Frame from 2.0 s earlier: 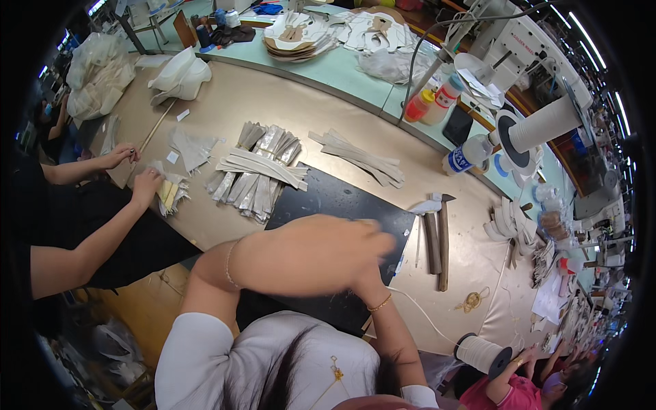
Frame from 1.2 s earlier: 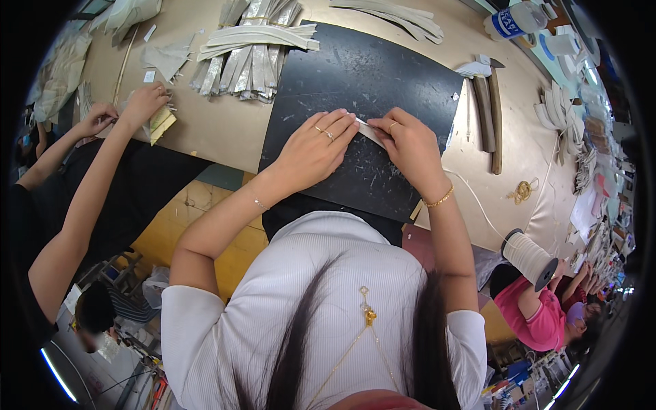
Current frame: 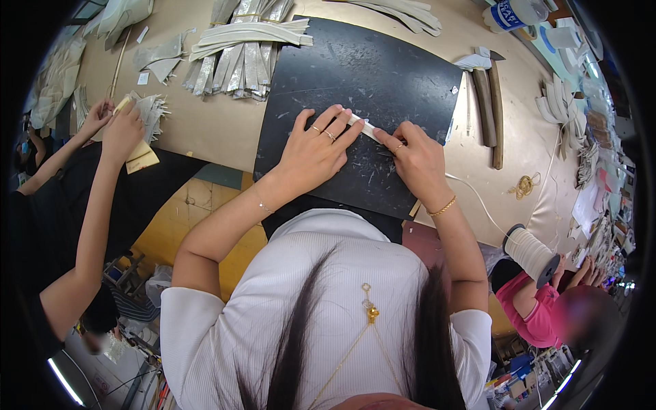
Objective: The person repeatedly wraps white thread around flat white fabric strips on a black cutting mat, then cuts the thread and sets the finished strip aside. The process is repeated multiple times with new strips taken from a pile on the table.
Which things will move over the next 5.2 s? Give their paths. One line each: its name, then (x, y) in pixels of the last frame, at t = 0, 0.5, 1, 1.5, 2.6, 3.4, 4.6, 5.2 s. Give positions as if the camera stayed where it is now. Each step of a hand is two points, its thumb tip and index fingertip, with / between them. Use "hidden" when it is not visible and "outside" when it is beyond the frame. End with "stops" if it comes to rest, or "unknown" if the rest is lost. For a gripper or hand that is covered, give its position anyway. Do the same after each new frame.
white fabric strip: (371, 131) (371, 129) (376, 129) (382, 138) (380, 136) (381, 138) stops
purple-handled thread snips: hidden hidden hidden hidden hidden (431, 186) (436, 191) (458, 202)
thin white tape from spool: (474, 192) (473, 186) (472, 186) (486, 208) (485, 207) (491, 211) stops
left hand: (338, 148)/(360, 123) (343, 149)/(363, 124) (355, 156)/(374, 130) (355, 156)/(376, 130) (361, 158)/(387, 140) (376, 175)/(399, 149) (379, 168)/(411, 156) (377, 159)/(394, 146)
right hand: (394, 145)/(376, 131) (392, 143)/(377, 128) (392, 144)/(378, 129) (424, 163)/(410, 145) (422, 166)/(405, 149) (433, 177)/(426, 164) (436, 183)/(432, 171) (450, 191)/(451, 172)

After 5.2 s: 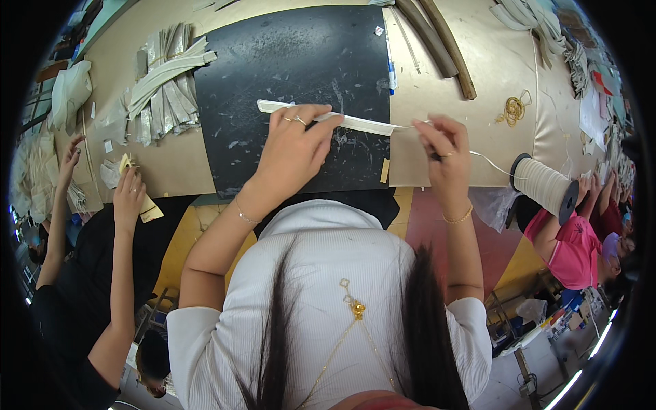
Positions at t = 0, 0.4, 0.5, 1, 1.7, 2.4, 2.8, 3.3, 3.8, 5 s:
white fabric strip: (328, 117) (328, 125) (328, 127) (341, 144) (346, 154) (363, 139) (365, 135) (184, 82) (182, 63) hidden
purple-handled thread snips: (435, 155) (408, 184) (406, 183) (403, 169) (405, 164) (412, 145) (410, 148) (408, 151) (443, 143) (436, 101)
thin white tape from spool: (482, 156) (459, 145) (459, 145) (458, 140) (461, 140) (459, 133) (458, 130) (458, 130) (458, 130) (484, 152)
left hand: (327, 139)/(340, 119) (331, 132)/(330, 118) (331, 132)/(328, 120) (339, 150)/(339, 140) (348, 161)/(347, 149) (355, 153)/(355, 142) (355, 148)/(355, 139) (185, 80)/(186, 73) (243, 34)/(240, 20) (356, 73)/(356, 65)
right hand: (423, 145)/(413, 124) (404, 154)/(399, 150) (401, 152)/(396, 148) (399, 138)/(396, 133) (400, 130)/(399, 125) (408, 121)/(406, 115) (407, 118)/(407, 113) (403, 122)/(400, 115) (423, 129)/(422, 125) (423, 97)/(433, 96)

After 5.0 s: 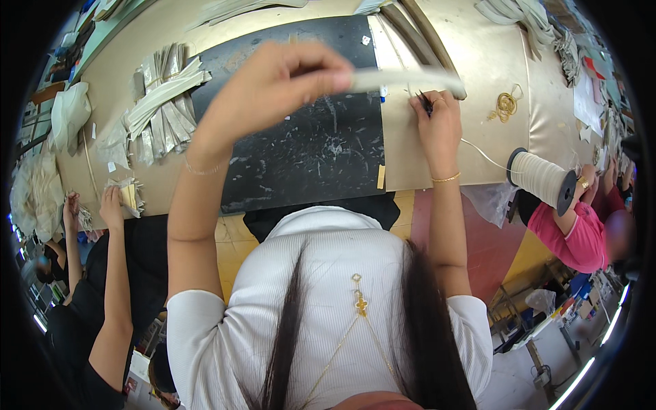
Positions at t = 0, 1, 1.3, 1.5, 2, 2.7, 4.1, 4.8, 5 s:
white fabric strip: (379, 78) (294, 137) (294, 137) (294, 137) (300, 138) (265, 137) (291, 138) stops
purple-handled thread snips: (426, 104) (259, 169) (276, 179) (311, 174) (349, 122) (283, 121) (320, 126) (312, 125) (313, 124)
thin white tape from spool: (478, 150) (248, 179) (255, 197) (278, 191) (309, 126) (260, 131) (287, 131) (423, 163) (431, 164)
left hand: (343, 87)/(343, 79) (256, 199)/(254, 184) (249, 205)/(247, 202) (244, 192)/(242, 192) (285, 169)/(270, 142) (283, 171)/(259, 144) (285, 171)/(260, 134) (309, 184)/(287, 134) (316, 179)/(291, 134)
right hand: (414, 101)/(423, 99) (250, 184)/(262, 179) (262, 196)/(268, 193) (289, 189)/(295, 189) (318, 133)/(320, 134) (263, 128)/(275, 130) (297, 129)/(314, 132) (295, 130)/(310, 128) (298, 130)/(313, 127)

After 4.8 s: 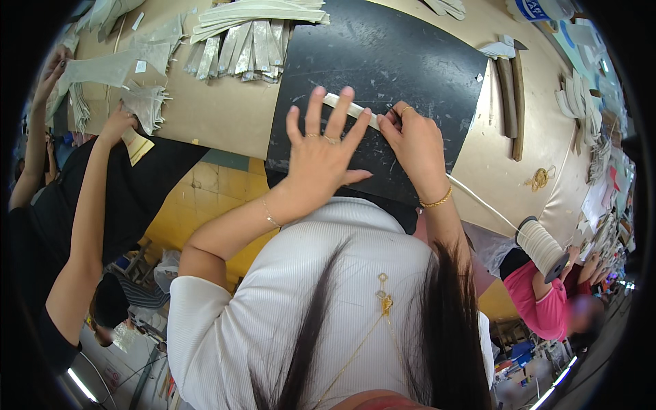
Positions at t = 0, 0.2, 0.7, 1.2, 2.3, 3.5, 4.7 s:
white fabric strip: (373, 121) (375, 121) (382, 127) (377, 124) (364, 122) (371, 128) (354, 136)
purple-handled thread snips: (396, 121) (397, 120) (438, 152) (432, 153) (413, 132) (445, 157) (429, 129)
thin white tape from spool: (480, 201) (484, 204) (496, 214) (495, 213) (496, 204) (502, 212) (512, 203)
left hand: (366, 173)/(375, 118) (372, 171)/(376, 119) (370, 173)/(376, 119) (374, 187)/(395, 134) (382, 177)/(394, 145) (392, 178)/(408, 143) (384, 174)/(404, 146)
right hand: (379, 118)/(391, 122) (382, 119)/(394, 122) (416, 141)/(422, 152) (413, 142)/(421, 150) (403, 133)/(411, 132) (430, 154)/(439, 159) (418, 135)/(428, 130)

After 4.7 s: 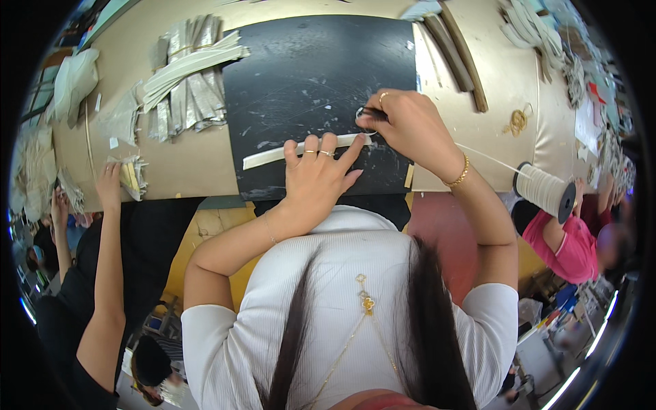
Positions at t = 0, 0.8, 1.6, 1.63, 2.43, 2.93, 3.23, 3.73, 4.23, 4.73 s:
white fabric strip: (309, 148) (310, 173) (321, 147) (321, 147) (320, 145) (320, 144) (336, 132) (343, 129) (340, 122) (344, 129)
purple-handled thread snips: (375, 115) (374, 104) (377, 86) (376, 86) hidden hidden (374, 83) (355, 113) (342, 124) (343, 115)
thin white tape from spool: (486, 157) (349, 102) (355, 81) (354, 81) (344, 82) (503, 179) (345, 71) (332, 85) (452, 152) (454, 152)
left hand: (353, 172)/(360, 139) (320, 150)/(333, 137) (327, 119)/(336, 99) (328, 119)/(336, 99) (325, 115)/(336, 96) (324, 113)/(330, 100) (321, 107)/(322, 88) (315, 104)/(318, 88) stops
right hand: (365, 125)/(375, 117) (369, 113)/(368, 96) (370, 83)/(363, 74) (373, 86)/(365, 76) (379, 89)/(345, 81) (378, 90)/(346, 80) (361, 84)/(355, 68) (353, 116)/(342, 94) (346, 131)/(338, 91) (333, 106)/(341, 91)

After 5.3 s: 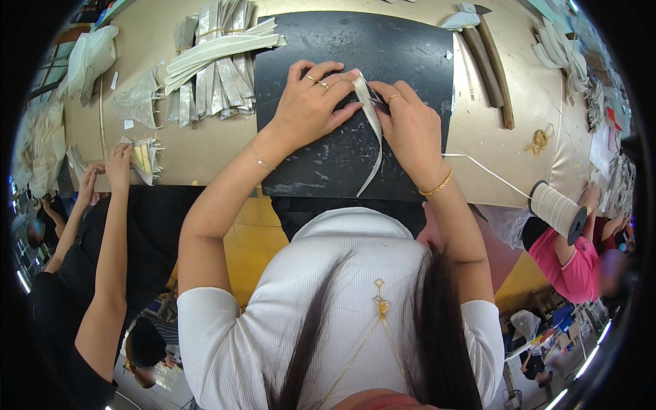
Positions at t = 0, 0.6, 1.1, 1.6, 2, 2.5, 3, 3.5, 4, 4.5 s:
white fabric strip: (377, 131) (373, 126) (371, 130) (372, 131) (341, 128) (331, 129) (333, 118) (323, 108) (333, 111) (337, 123)
purple-handled thread snips: (379, 105) (372, 113) (364, 115) (371, 107) (420, 123) (471, 144) (508, 164) (469, 156) (413, 147) hidden
thin white tape from spool: (484, 168) (481, 167) (484, 170) (484, 170) (482, 153) (474, 143) (443, 117) (412, 109) (399, 167) (379, 100)
left hand: (352, 104)/(351, 88) (351, 103)/(349, 89) (345, 98)/(359, 76) (340, 112)/(360, 85) (313, 123)/(328, 101) (313, 92)/(327, 68) (303, 92)/(302, 67) (292, 130)/(279, 104) (300, 137)/(290, 109) (298, 139)/(291, 112)
right hand: (374, 108)/(375, 87) (374, 120)/(365, 89) (374, 115)/(365, 87) (374, 108)/(364, 86) (357, 103)/(359, 83) (525, 185)/(529, 174) (508, 159)/(507, 155) (500, 136)/(493, 119) (397, 154)/(406, 138) (413, 110)/(418, 104)

